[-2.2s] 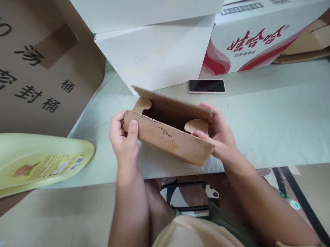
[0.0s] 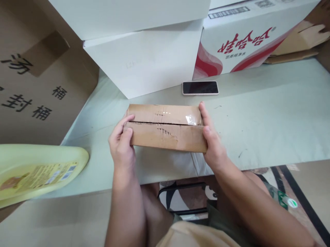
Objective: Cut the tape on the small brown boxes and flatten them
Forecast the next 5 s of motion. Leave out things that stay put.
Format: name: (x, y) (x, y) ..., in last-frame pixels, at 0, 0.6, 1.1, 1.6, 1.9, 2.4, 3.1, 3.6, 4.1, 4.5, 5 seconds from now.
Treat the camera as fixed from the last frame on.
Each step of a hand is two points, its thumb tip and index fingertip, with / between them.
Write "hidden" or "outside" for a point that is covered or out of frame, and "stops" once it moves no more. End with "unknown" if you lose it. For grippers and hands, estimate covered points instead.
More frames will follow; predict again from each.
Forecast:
small brown cardboard box: (166, 128) (168, 126) (144, 113) (168, 98) (166, 122) (151, 150) (153, 156) (154, 155) (155, 159) (156, 152) (158, 152)
left hand: (132, 127)/(132, 118) (134, 124)/(137, 118) (116, 123)/(118, 123) (139, 120)/(153, 125) (147, 128)/(146, 130) (131, 123)/(122, 117) (130, 125)/(127, 117) (125, 122)/(127, 116) (126, 123)/(129, 113) (126, 125)/(128, 117) (125, 124)/(129, 117)
right hand: (203, 126)/(198, 102) (197, 123)/(192, 116) (194, 142)/(184, 109) (188, 135)/(187, 109) (185, 135)/(179, 120) (176, 188)/(160, 141) (173, 170)/(172, 157) (174, 202)/(163, 159) (178, 200)/(164, 160) (181, 189)/(166, 148) (181, 193)/(164, 149)

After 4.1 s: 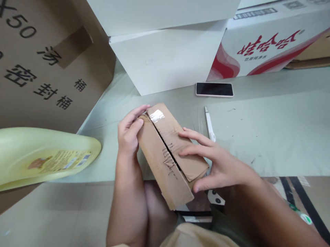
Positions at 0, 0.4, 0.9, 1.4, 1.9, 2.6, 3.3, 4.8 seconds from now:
small brown cardboard box: (170, 154) (171, 148) (172, 148) (174, 145) (173, 145) (173, 146) (173, 147) (170, 153)
left hand: (144, 116)/(147, 107) (142, 118)/(145, 111) (141, 118)/(145, 112) (141, 118)/(144, 112) (145, 114)/(144, 112) (147, 114)/(144, 112) (147, 114)/(142, 114) (154, 117)/(155, 119)
right hand: (192, 197)/(178, 156) (195, 185)/(182, 144) (195, 190)/(179, 145) (197, 182)/(184, 150) (196, 182)/(184, 152) (195, 185)/(184, 154) (193, 158)/(184, 147) (191, 172)/(178, 155)

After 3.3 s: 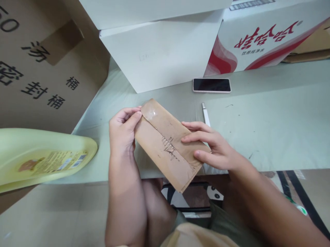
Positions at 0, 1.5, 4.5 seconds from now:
small brown cardboard box: (169, 145) (166, 151) (182, 113)
left hand: (142, 112)/(137, 112) (149, 115)/(150, 116) unknown
right hand: (189, 155)/(180, 144) (188, 169)/(174, 152) (206, 134)/(196, 116)

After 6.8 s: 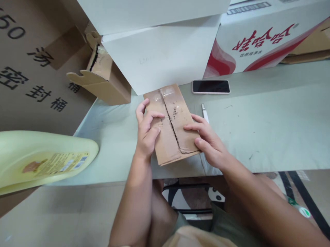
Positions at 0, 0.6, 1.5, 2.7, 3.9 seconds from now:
small brown cardboard box: (172, 124) (183, 130) (179, 143) (181, 145) (184, 148)
white utility knife: (205, 115) (205, 115) (205, 115) (206, 120) (195, 131)
left hand: (163, 127)/(162, 120) (170, 130)/(170, 117) (155, 121)/(159, 114) (154, 122)/(166, 110) (156, 122)/(166, 112)
right hand: (193, 139)/(182, 130) (198, 146)/(197, 143) (197, 152)/(195, 151) (203, 128)/(202, 122) (191, 137)/(181, 127)

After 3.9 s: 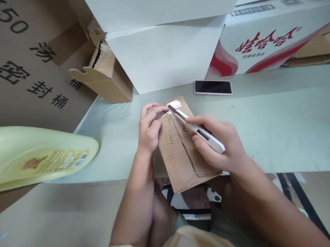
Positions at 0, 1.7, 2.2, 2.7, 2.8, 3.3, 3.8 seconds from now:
small brown cardboard box: (186, 148) (183, 143) (176, 125) (170, 110) (171, 108) (177, 103) (173, 105)
white utility knife: (199, 130) (229, 111) (193, 118) (199, 124) (200, 125) (209, 133) (209, 133)
left hand: (158, 121)/(168, 111) (156, 120)/(149, 106) unknown
right hand: (194, 136)/(185, 126) (219, 120)/(218, 108) (195, 132)/(190, 131) unknown

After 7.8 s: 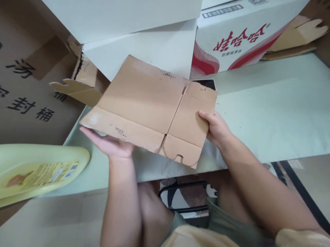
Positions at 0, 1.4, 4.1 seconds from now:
small brown cardboard box: (152, 110) hidden (288, 19)

